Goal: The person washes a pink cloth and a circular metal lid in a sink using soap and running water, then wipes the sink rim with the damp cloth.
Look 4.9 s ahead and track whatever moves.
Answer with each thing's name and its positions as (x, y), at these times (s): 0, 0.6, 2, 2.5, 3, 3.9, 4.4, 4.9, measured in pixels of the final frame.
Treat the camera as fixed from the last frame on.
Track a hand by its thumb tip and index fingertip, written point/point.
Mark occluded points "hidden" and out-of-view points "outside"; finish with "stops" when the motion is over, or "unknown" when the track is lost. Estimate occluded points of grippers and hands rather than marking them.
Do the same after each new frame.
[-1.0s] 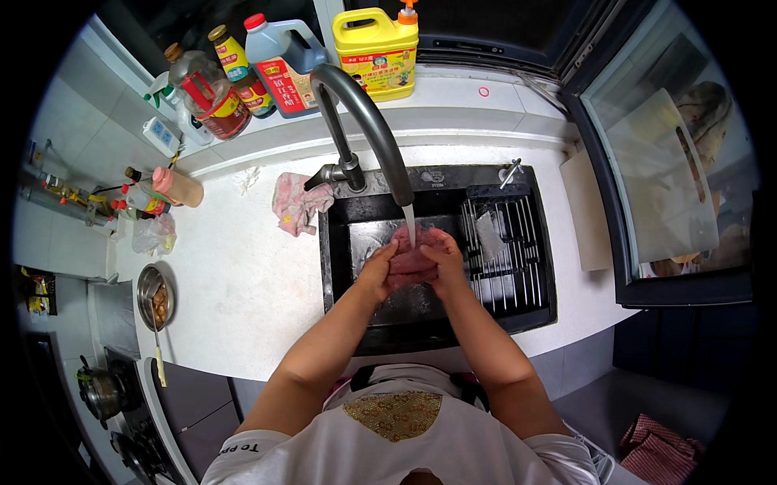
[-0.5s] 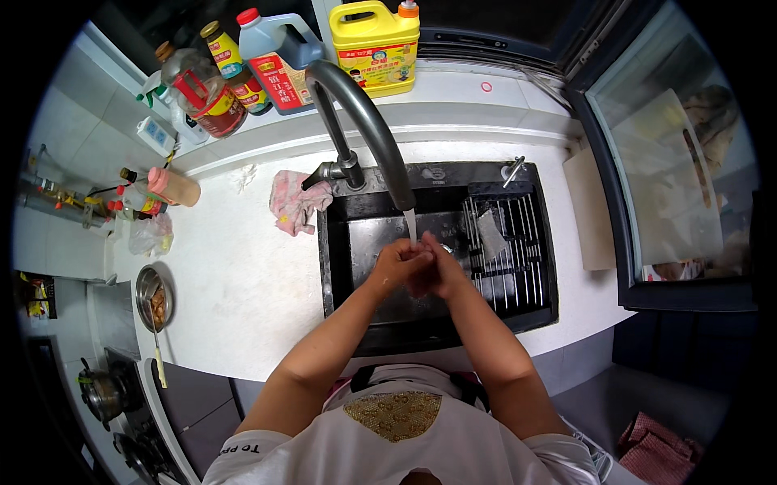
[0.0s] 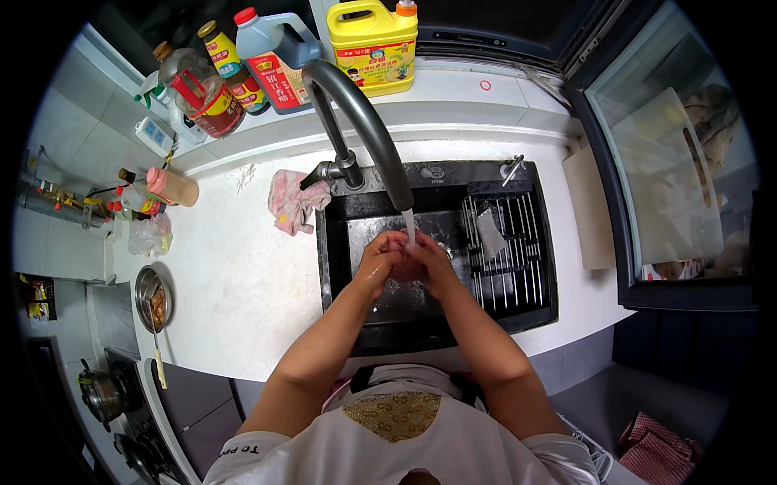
dark pink cloth: (407, 264) (407, 258) (409, 279) (412, 281) (403, 288) (411, 293) (405, 269) (568, 283)
left hand: (401, 253)/(402, 233) (333, 191)/(313, 187) (418, 305)/(414, 294) (415, 296)/(407, 284) (426, 324)/(429, 318) (429, 312)/(425, 294) (380, 261)/(405, 258) (447, 294)/(451, 296)
right hand: (411, 245)/(407, 233) (417, 243)/(417, 243) (401, 284)/(405, 284) (427, 265)/(421, 267) (396, 296)/(390, 282) (408, 260)/(410, 280) (415, 301)/(433, 264) (566, 295)/(577, 283)

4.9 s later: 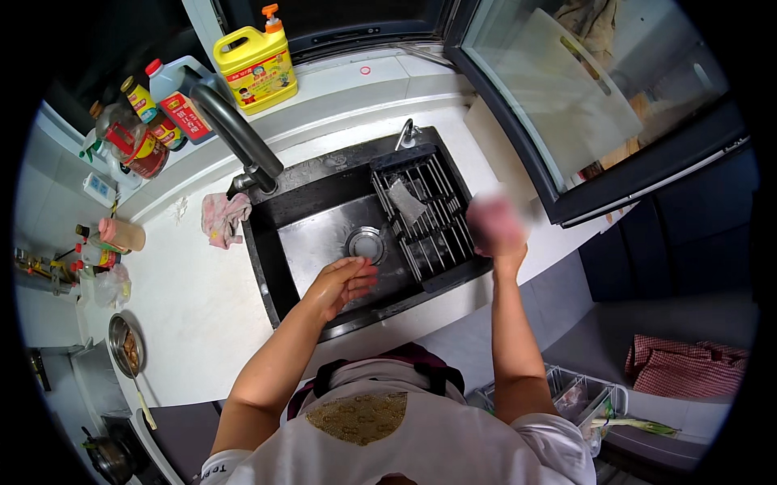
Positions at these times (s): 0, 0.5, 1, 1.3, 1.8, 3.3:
pale pink patterned rag: (225, 218) (225, 218) (280, 235) (346, 127) (277, 229) (264, 263)
left hand: (360, 258)/(368, 262) (293, 242)/(281, 231) (291, 256)/(289, 241) (279, 236)/(264, 218) (250, 268)/(240, 257) (235, 247)/(227, 232)
right hand: (494, 235)/(503, 221) (371, 249)/(374, 246) (301, 242)/(310, 221) (336, 142)/(352, 120) (286, 238)/(270, 226) (281, 288)/(268, 261)

